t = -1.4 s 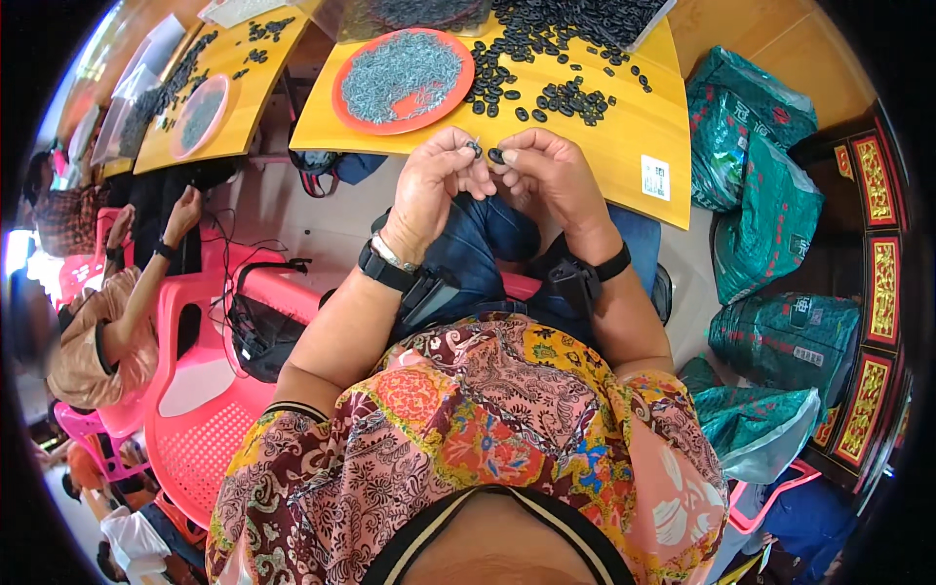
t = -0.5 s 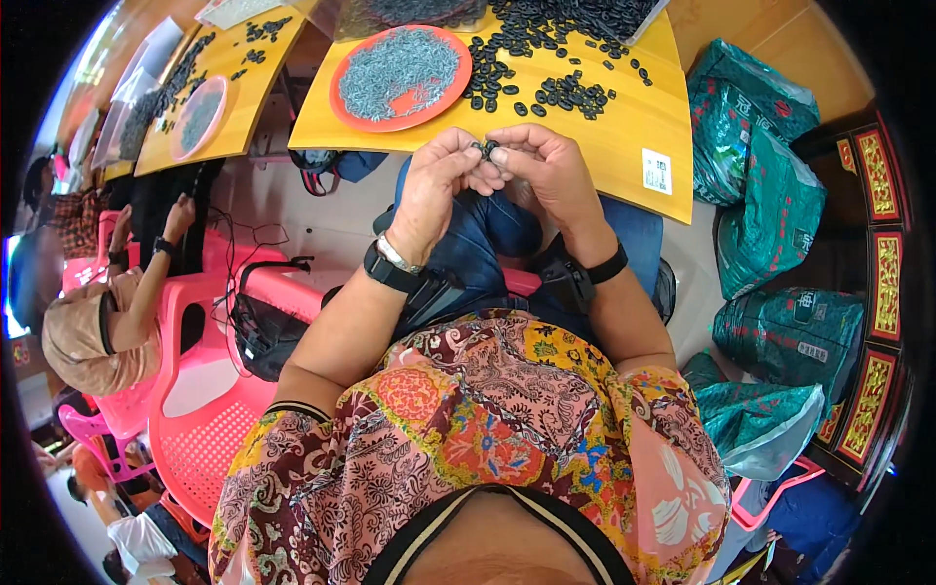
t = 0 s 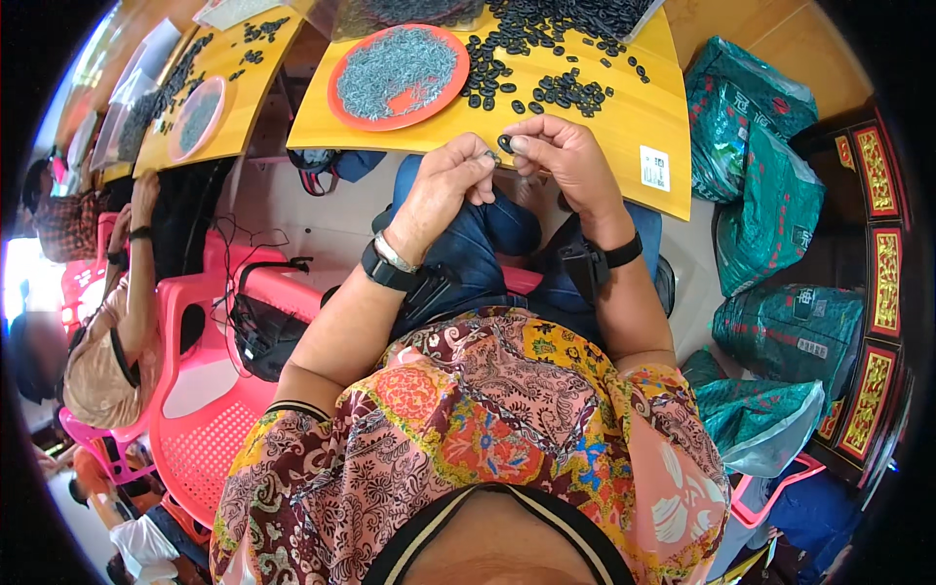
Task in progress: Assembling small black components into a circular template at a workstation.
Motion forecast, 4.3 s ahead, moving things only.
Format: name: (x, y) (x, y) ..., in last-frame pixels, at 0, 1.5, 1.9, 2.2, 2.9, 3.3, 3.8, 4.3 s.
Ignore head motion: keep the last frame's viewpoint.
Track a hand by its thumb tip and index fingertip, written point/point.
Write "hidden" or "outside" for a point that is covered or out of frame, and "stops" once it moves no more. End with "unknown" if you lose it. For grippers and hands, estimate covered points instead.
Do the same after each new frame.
black oval plastic shell: (506, 143) (498, 142) (488, 150) (497, 145) (497, 139) (497, 140) (492, 150) (486, 145)
left hand: (486, 157)/(490, 169) (477, 153)/(485, 161) (468, 147)/(474, 155) (474, 151)/(480, 160) (483, 157)/(485, 170) (469, 152)/(478, 157) (465, 147)/(477, 151) (473, 149)/(487, 154)
right hand: (518, 141)/(507, 133) (505, 143)/(501, 134) (505, 146)/(500, 140) (514, 141)/(506, 141) (513, 141)/(508, 135) (510, 148)/(510, 131) (508, 155)/(505, 138) (498, 148)/(491, 138)

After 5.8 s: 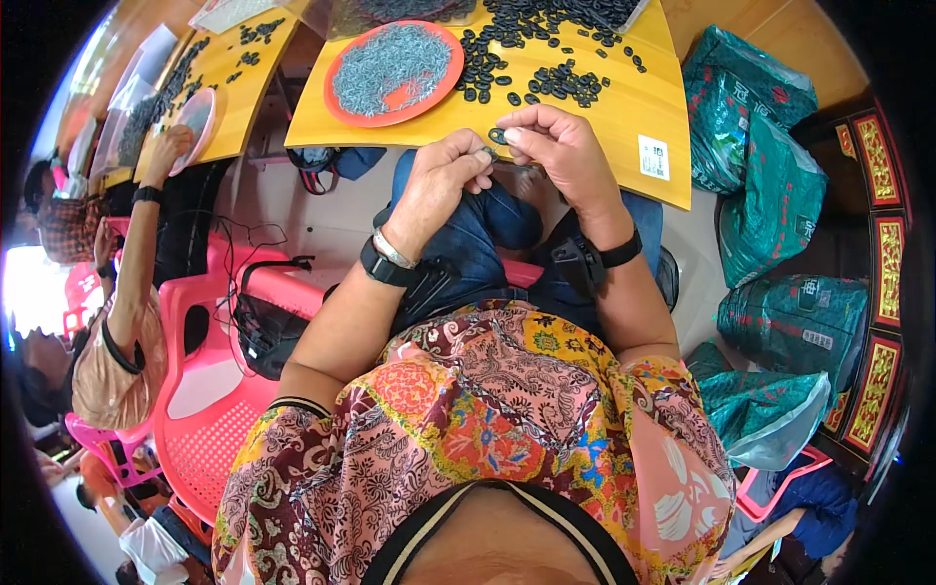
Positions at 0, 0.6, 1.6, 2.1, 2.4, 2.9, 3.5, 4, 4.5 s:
black oval plastic shell: (499, 136) (496, 140) (491, 143) (486, 137) (492, 137) (490, 141) (489, 155) hidden hidden
left hand: (482, 156)/(488, 165) (483, 154)/(485, 165) (481, 152)/(486, 165) (476, 146)/(483, 159) (480, 148)/(486, 164) (485, 159)/(480, 141) (487, 166)/(483, 155) (503, 157)/(502, 153) (519, 155)/(514, 152)
right hand: (512, 135)/(499, 127) (509, 137)/(495, 131) (504, 139)/(495, 135) (492, 156)/(484, 132) (498, 159)/(489, 128) (501, 161)/(489, 129) (500, 165)/(490, 146) outside (532, 55)/(534, 49)

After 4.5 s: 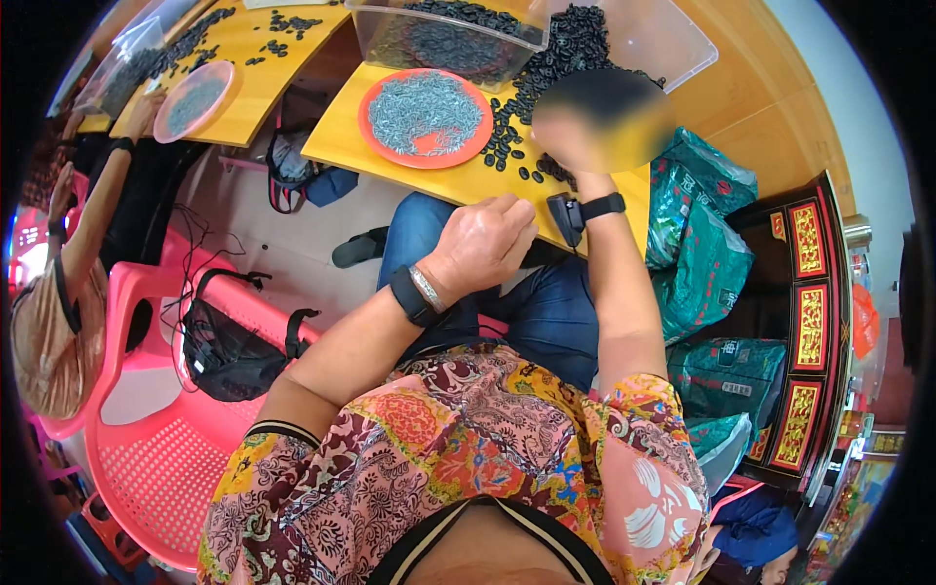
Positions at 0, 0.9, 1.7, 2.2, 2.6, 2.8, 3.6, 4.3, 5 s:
small black plastic insert: hidden (517, 157) (470, 190) hidden hidden hidden hidden hidden hidden
tiny silver metal pin: hidden hidden hidden hidden hidden hidden hidden (448, 117) (459, 167)
left hand: (527, 226)/(523, 222) (498, 192)/(493, 193) (464, 189)/(470, 195) (486, 206)/(480, 202) (494, 211)/(483, 207) (493, 211)/(487, 203) (501, 213)/(489, 209) (498, 215)/(492, 209) (453, 178)/(458, 185)
right hand: (536, 133)/(537, 128) (523, 160)/(519, 161) (477, 198)/(477, 188) (428, 115)/(426, 102) (442, 115)/(441, 111) (444, 112)/(442, 110) (451, 113)/(452, 110) (449, 112)/(452, 110) (455, 137)/(454, 145)

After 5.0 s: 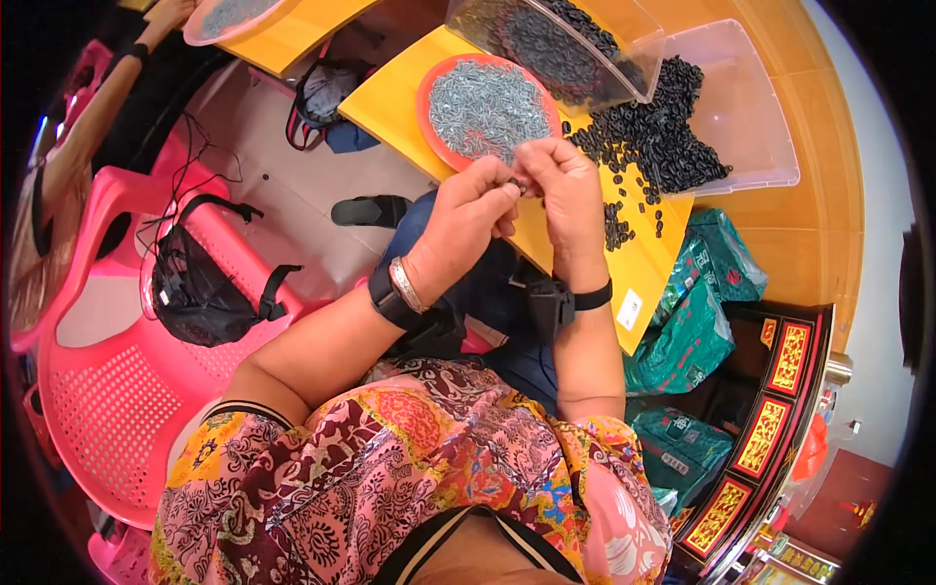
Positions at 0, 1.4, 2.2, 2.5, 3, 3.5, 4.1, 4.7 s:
right hand: (528, 147)/(522, 154) (529, 193)/(518, 193) (530, 189)/(520, 193) (537, 188)/(527, 191) (528, 197)/(522, 196) (532, 199)/(521, 195) (562, 186)/(562, 178) (576, 196)/(569, 177)

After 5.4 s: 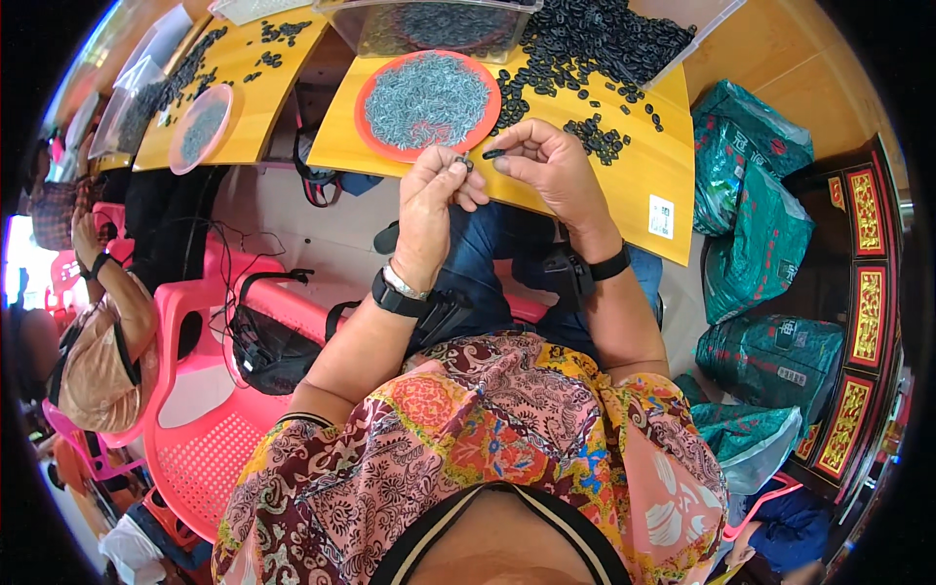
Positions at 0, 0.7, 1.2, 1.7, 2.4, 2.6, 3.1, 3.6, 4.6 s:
black oval plastic shell: (494, 154) (495, 154) (499, 153) (478, 170) (488, 154) (487, 155) (481, 158) stops
right hand: (499, 163)/(497, 145) (505, 153)/(492, 143) (505, 152)/(491, 143) (489, 174)/(476, 161) (502, 150)/(497, 149) (500, 149)/(496, 148) (493, 154)/(489, 152) (489, 162)/(478, 152) (483, 183)/(480, 158)

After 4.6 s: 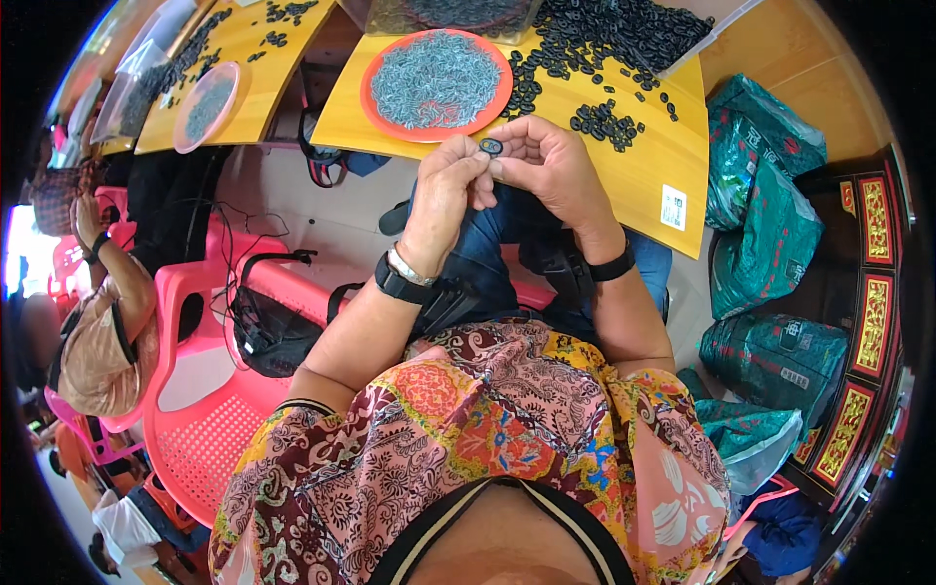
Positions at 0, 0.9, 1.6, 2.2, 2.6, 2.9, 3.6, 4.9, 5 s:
small black plastic insert: hidden hidden hidden hidden hidden (567, 80) (488, 139) (495, 143) (494, 144)
left hand: (481, 155)/(485, 165) (503, 167)/(493, 151) (493, 163)/(491, 159) (512, 166)/(509, 164) (510, 165)/(507, 164) (499, 154)/(497, 155) (485, 145)/(489, 154) (492, 148)/(501, 164) (493, 150)/(498, 166)
right hand: (494, 165)/(492, 140) (516, 167)/(504, 141) (514, 131)/(501, 118) (580, 48)/(582, 48) (572, 77)/(575, 73) (573, 81)/(570, 79) (496, 141)/(493, 138) (509, 145)/(505, 141) (508, 147)/(505, 142)

